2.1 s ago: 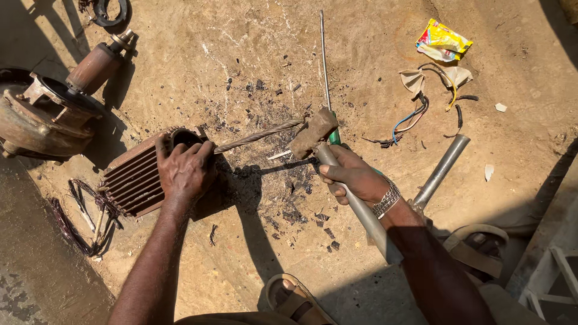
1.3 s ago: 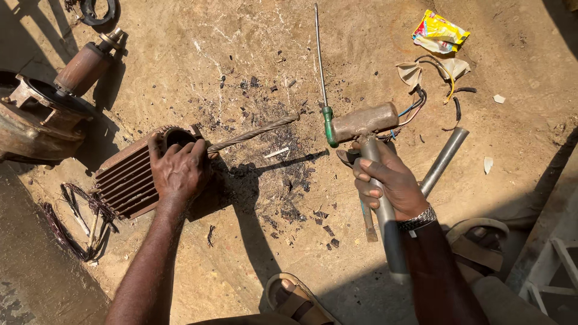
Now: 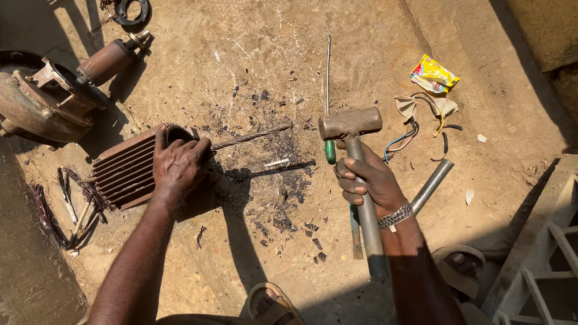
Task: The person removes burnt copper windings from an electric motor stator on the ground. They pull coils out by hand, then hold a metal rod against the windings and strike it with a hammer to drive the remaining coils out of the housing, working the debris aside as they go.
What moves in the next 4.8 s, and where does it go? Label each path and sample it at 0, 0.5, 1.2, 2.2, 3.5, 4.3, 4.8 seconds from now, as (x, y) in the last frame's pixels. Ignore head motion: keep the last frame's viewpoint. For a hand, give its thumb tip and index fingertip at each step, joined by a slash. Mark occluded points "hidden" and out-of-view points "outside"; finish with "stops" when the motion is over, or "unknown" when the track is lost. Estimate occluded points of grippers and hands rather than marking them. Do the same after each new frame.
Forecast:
steel-handled club hammer: (359, 167) (325, 160) (317, 171) (463, 128) (460, 140) (361, 185) (366, 186)
finned motor stator housing: (146, 168) (145, 169) (131, 174) (126, 175) (119, 179) (115, 179) (119, 177)
long twisted metal rod: (247, 137) (247, 144) (230, 139) (227, 139) (224, 149) (213, 159) (200, 167)
left hand: (197, 147)/(204, 143) (196, 150)/(202, 149) (190, 154)/(195, 145) (177, 152)/(182, 154) (176, 159)/(179, 162) (162, 167)/(155, 151) (121, 163)/(113, 150)
right hand: (356, 167)/(347, 151) (315, 156)/(314, 142) (304, 169)/(293, 154) (470, 102)/(486, 92) (498, 104)/(487, 113) (348, 190)/(349, 175) (360, 186)/(357, 179)

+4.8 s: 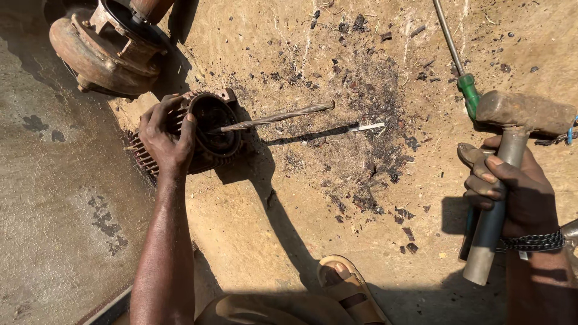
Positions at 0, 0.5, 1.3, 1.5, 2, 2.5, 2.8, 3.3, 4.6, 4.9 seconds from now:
steel-handled club hammer: (506, 162) (503, 158) (385, 155) (432, 153) (376, 171) outside (434, 162) (360, 168) (432, 165) (556, 145)
finned motor stator housing: (188, 132) (187, 133) (188, 130) (188, 129) (187, 131) (188, 131) (185, 131) (186, 131) (178, 134) (171, 135)
long twisted metal rod: (269, 119) (295, 122) (296, 109) (295, 110) (289, 121) (295, 114) (280, 119) (283, 122) (264, 122) (255, 113)
left hand: (187, 116)/(178, 101) (248, 130)/(237, 101) (233, 117)/(252, 109) (232, 119)/(249, 110) (235, 126)/(240, 115) (236, 121)/(245, 114) (227, 126)/(234, 117) (227, 125)/(234, 121) (204, 126)/(216, 123) (206, 122)/(213, 126)
right hand: (493, 162)/(490, 149) (495, 148)/(498, 144) (370, 150)/(374, 133) (439, 151)/(431, 133) (403, 165)/(408, 145) outside (429, 168)/(425, 150) (350, 170)/(353, 154) (391, 172)/(405, 152) (525, 167)/(528, 143)

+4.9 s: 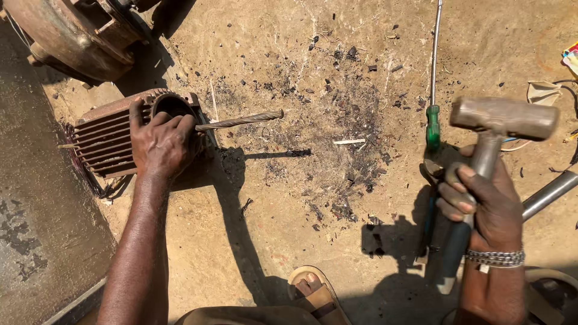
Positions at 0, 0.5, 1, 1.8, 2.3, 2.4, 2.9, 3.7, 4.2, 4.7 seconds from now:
steel-handled club hammer: (483, 167) (303, 185) (483, 181) (293, 165) (497, 154) (365, 141) (382, 159) (385, 162) (398, 147) (379, 123)
finned motor stator housing: (135, 134) (134, 139) (134, 136) (126, 137) (123, 137) (123, 138) (120, 139) (140, 138) (154, 132) (151, 122)
long twisted metal rod: (235, 122) (228, 137) (235, 131) (221, 130) (217, 122) (216, 122) (211, 113) (222, 157) stops
left hand: (179, 124)/(185, 130) (181, 133)/(183, 136) (181, 126)/(188, 134) (174, 131)/(178, 133) (169, 126)/(174, 132) (170, 125)/(173, 134) (169, 109)/(112, 84) (170, 144)/(128, 114) (130, 115)/(80, 127) (140, 104)/(91, 112)
right hand: (464, 182)/(464, 165) (290, 187)/(288, 176) (528, 173)/(547, 162) (281, 168)/(282, 157) (553, 139)/(565, 130) (337, 134)/(348, 128) (371, 169)/(382, 160) (370, 168)/(377, 161) (388, 157)/(395, 150) (369, 139)/(371, 124)

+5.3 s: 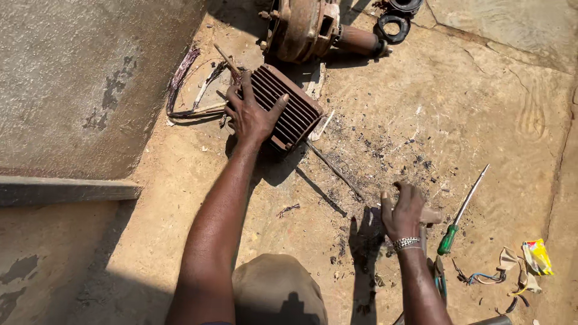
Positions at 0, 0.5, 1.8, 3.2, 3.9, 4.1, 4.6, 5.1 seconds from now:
steel-handled club hammer: (423, 230) (423, 230) (423, 230) (401, 244) (374, 248) (448, 272) (424, 254) (523, 295)
finned motor stator housing: (278, 108) (263, 111) (339, 122) (317, 121) (308, 120) (308, 120) (308, 114) (306, 114)
long twisted metal rod: (332, 169) (329, 167) (394, 163) (387, 177) (371, 170) (373, 172) (365, 165) (361, 166)
left hand: (287, 101)/(245, 72) (267, 99)/(224, 76) (348, 104)/(309, 88) (352, 142)/(356, 150) (342, 140)/(347, 143) (339, 143)/(344, 142) (336, 150)/(333, 140) (331, 147)/(328, 139)
right hand: (382, 190)/(396, 183) (326, 187)/(333, 192) (412, 180)/(422, 174) (393, 232)/(390, 231) (368, 241)/(354, 237) (444, 274)/(430, 264) (410, 245)/(405, 240) (489, 270)/(491, 273)

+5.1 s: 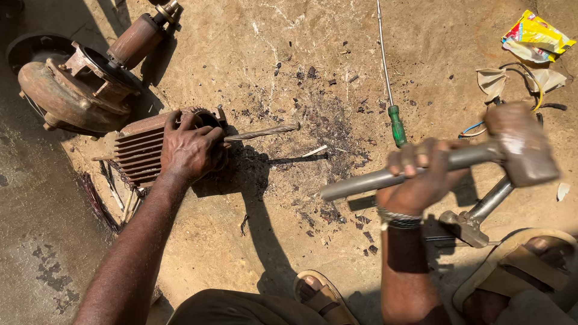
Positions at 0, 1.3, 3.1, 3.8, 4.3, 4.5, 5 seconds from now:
steel-handled club hammer: (470, 157) (458, 143) hidden (424, 156) (428, 186) (370, 160) (385, 157)
finned motor stator housing: (168, 148) (153, 150) (138, 165) (132, 165) (126, 167) (127, 167) (121, 168)
long twisted metal rod: (258, 133) (234, 134) (211, 157) (206, 158) (199, 156) (200, 157) (194, 157)
left hand: (221, 144)/(219, 134) (204, 145)/(199, 142) (174, 162)/(178, 158) (174, 164)/(174, 159) (161, 160)/(169, 157) (163, 168)/(167, 160) (162, 166)/(163, 160)
right hand: (431, 142)/(443, 137) (430, 124)/(433, 118) unknown

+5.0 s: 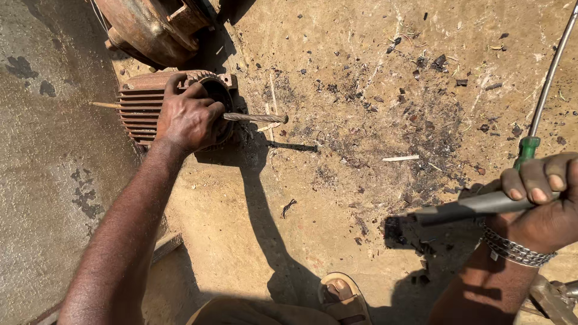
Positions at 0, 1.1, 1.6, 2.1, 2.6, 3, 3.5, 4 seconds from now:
steel-handled club hammer: (510, 201) (352, 181) (334, 149) (315, 144) (325, 138) (438, 149) (438, 175) (439, 166)
finned motor stator housing: (175, 109) (172, 106) (169, 103) (171, 98) (173, 97) (172, 95) (182, 99) (256, 94)
long twisted metal rod: (252, 117) (252, 108) (254, 101) (257, 98) (262, 94) (257, 89) (261, 109) (362, 97)
left hand: (217, 119)/(219, 112) (214, 110)/(223, 104) (212, 104)/(220, 99) (212, 99)/(217, 101) (215, 91)/(219, 98) (202, 93)/(174, 46) (211, 102)/(190, 64) (303, 92)/(275, 43)
right hand: (560, 150)/(546, 167) (345, 179)/(347, 168) (325, 156)/(328, 147) (303, 145)/(308, 138) (326, 135)/(331, 132) (413, 153)/(428, 136) (421, 177)/(437, 168) (419, 171)/(441, 153)

